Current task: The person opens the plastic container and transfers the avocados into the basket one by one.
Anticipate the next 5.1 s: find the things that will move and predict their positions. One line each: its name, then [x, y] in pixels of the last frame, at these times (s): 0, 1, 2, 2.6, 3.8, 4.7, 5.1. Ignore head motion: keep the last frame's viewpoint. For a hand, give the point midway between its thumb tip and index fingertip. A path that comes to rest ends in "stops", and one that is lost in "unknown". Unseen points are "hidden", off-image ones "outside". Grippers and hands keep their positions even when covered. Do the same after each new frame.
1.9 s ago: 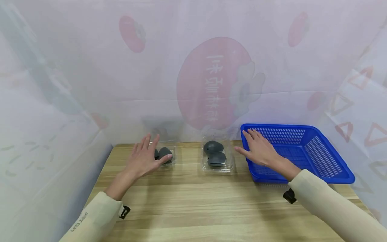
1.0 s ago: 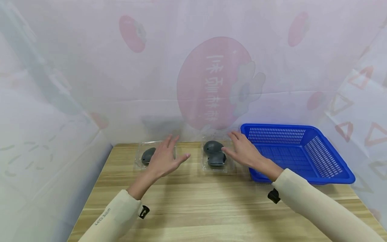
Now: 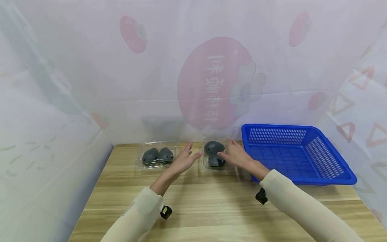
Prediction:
clear plastic clamshell container: [217, 157] [217, 156] [216, 157] [212, 159] [209, 165] stops
dark green avocado: [215, 160] [215, 160] [214, 161] [214, 163] [212, 171] stops
left hand: [192, 146] [198, 151] [197, 155] [196, 160] [194, 175] [193, 144] [196, 145]
right hand: [218, 145] [217, 157] [215, 156] [212, 153] [209, 152] [216, 162] [218, 166]

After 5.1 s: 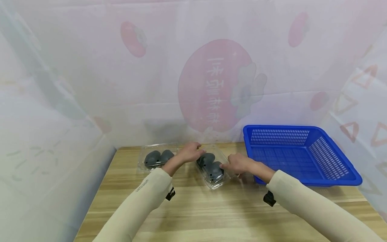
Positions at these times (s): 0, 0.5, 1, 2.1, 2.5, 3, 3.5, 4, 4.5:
clear plastic clamshell container: [212, 167] [212, 167] [212, 168] [209, 172] [207, 175] stops
left hand: [198, 147] [195, 153] [192, 157] [187, 174] [184, 173] [183, 176] [183, 175] [191, 170] [203, 170]
right hand: [220, 168] [221, 167] [219, 164] [208, 156] [205, 159] [205, 161] [206, 160] [211, 156] [216, 158]

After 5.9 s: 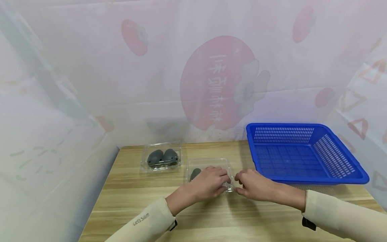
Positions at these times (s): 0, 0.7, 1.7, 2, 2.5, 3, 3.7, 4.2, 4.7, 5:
left hand: [222, 185] [226, 188] [226, 188] [225, 188] [226, 188] [226, 188] [221, 186] [210, 182] [191, 170] [183, 171]
right hand: [230, 185] [227, 193] [228, 192] [226, 192] [227, 191] [228, 192] [227, 192] [231, 195] [226, 190] [220, 185]

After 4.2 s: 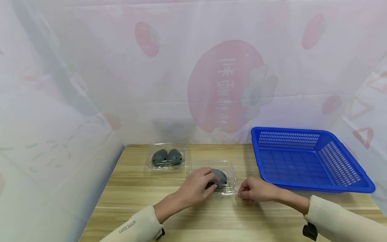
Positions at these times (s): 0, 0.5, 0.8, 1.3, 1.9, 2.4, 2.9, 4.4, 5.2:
left hand: [213, 184] [195, 171] [186, 171] [181, 178] [185, 193] stops
right hand: [233, 197] [230, 192] [223, 187] [211, 186] [199, 188] [191, 190] [189, 193] [190, 191] [196, 187]

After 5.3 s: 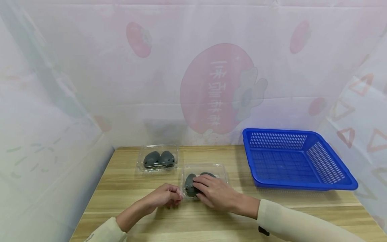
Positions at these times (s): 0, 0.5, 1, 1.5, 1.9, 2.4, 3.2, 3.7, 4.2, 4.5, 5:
left hand: [177, 198] [177, 198] [177, 184] [182, 180] [185, 182] stops
right hand: [189, 189] [195, 185] [198, 178] [201, 170] [203, 163] [204, 149] [211, 139] [214, 142] [214, 146] [214, 149] [215, 154]

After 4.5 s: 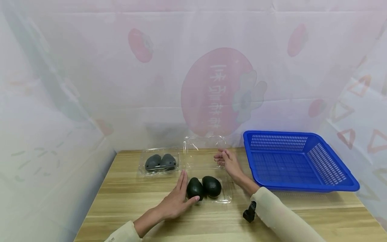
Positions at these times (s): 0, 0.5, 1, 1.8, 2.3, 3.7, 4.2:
right hand: [215, 152] [216, 156] [217, 158] [216, 157] [212, 155] [204, 177] [206, 186]

